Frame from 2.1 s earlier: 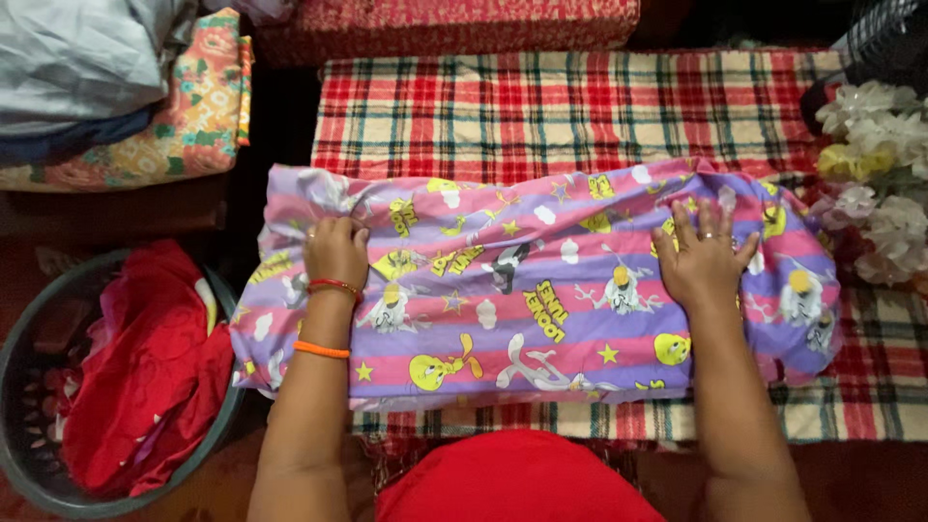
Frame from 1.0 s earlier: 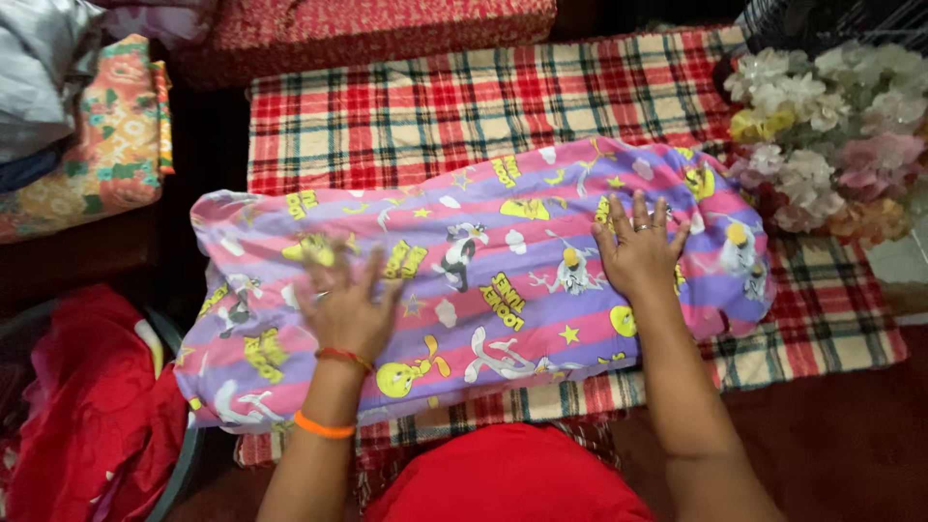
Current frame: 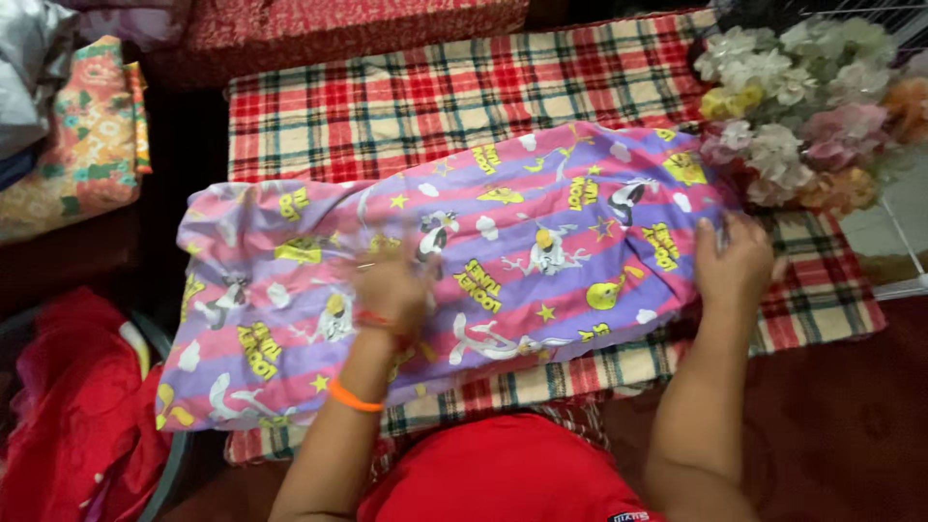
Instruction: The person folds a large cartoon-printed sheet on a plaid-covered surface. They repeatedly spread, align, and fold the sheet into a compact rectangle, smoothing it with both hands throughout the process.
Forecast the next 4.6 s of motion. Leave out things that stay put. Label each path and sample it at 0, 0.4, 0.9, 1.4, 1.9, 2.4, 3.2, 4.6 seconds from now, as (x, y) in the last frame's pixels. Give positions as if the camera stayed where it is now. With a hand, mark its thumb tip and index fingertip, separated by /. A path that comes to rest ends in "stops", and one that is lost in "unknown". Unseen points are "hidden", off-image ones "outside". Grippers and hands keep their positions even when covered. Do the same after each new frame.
pink and purple cartoon-printed sheet: (442, 278) (440, 292) (425, 283) (373, 290) stops
left hand: (440, 264)/(411, 223) (590, 297)/(590, 249) (520, 241)/(530, 228) (380, 254)/(376, 236) (448, 267)/(437, 260) (394, 283)/(395, 283) (378, 262)/(363, 260) (354, 237)/(342, 235)
right hand: (699, 228)/(723, 216) (688, 239)/(710, 249) (590, 246)/(611, 192) (419, 355)/(400, 337) (445, 308)/(455, 303) (449, 302)/(450, 246) (460, 306)/(465, 252) (463, 311)/(464, 260)

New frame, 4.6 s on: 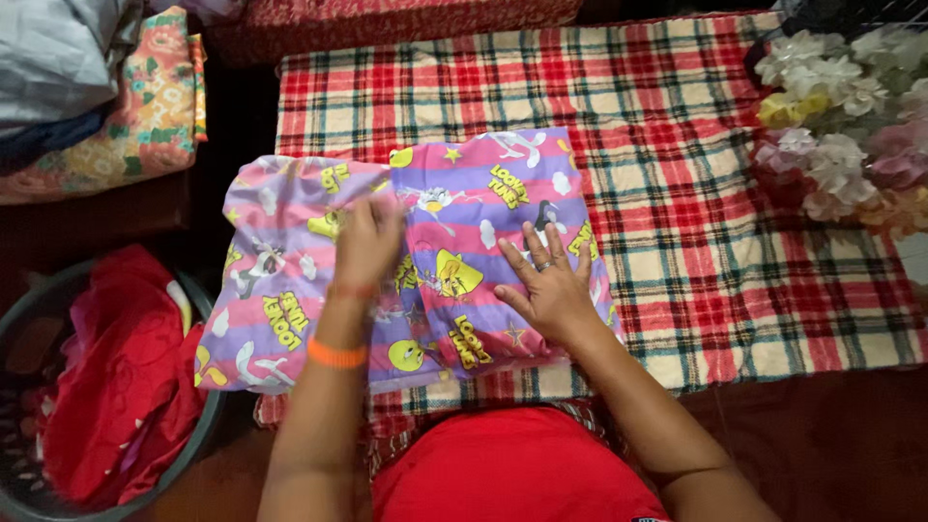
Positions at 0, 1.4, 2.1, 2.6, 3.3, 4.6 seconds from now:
pink and purple cartoon-printed sheet: (410, 268) (398, 267) (400, 260) (510, 236) (404, 255) (395, 285)
left hand: (396, 210)/(383, 208) (472, 248)/(447, 205) (463, 246)/(434, 208) (541, 227)/(515, 176) (462, 278)/(493, 261) (337, 350)/(368, 342)
right hand: (496, 292)/(501, 242) (476, 260)/(468, 224) (546, 239)/(547, 224) (681, 214)/(669, 192) (346, 296)/(330, 261) (445, 197)/(453, 208)

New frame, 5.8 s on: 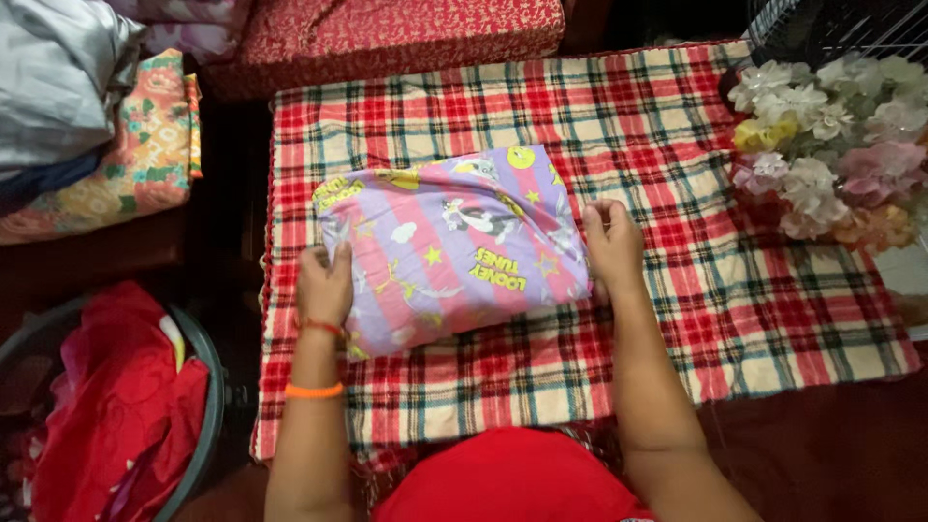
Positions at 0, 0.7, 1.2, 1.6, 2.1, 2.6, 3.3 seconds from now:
left hand: (346, 247)/(329, 263) (355, 271)/(328, 276) (345, 286)/(332, 313) (394, 310)/(370, 298) (366, 278)/(352, 282) (340, 178)/(349, 201) (347, 192)/(348, 215)
right hand: (584, 212)/(587, 215) (570, 203)/(581, 211) (576, 296)/(579, 297) (586, 291)/(591, 289) (573, 218)/(580, 209) (503, 152)/(503, 158) (518, 142)/(534, 156)

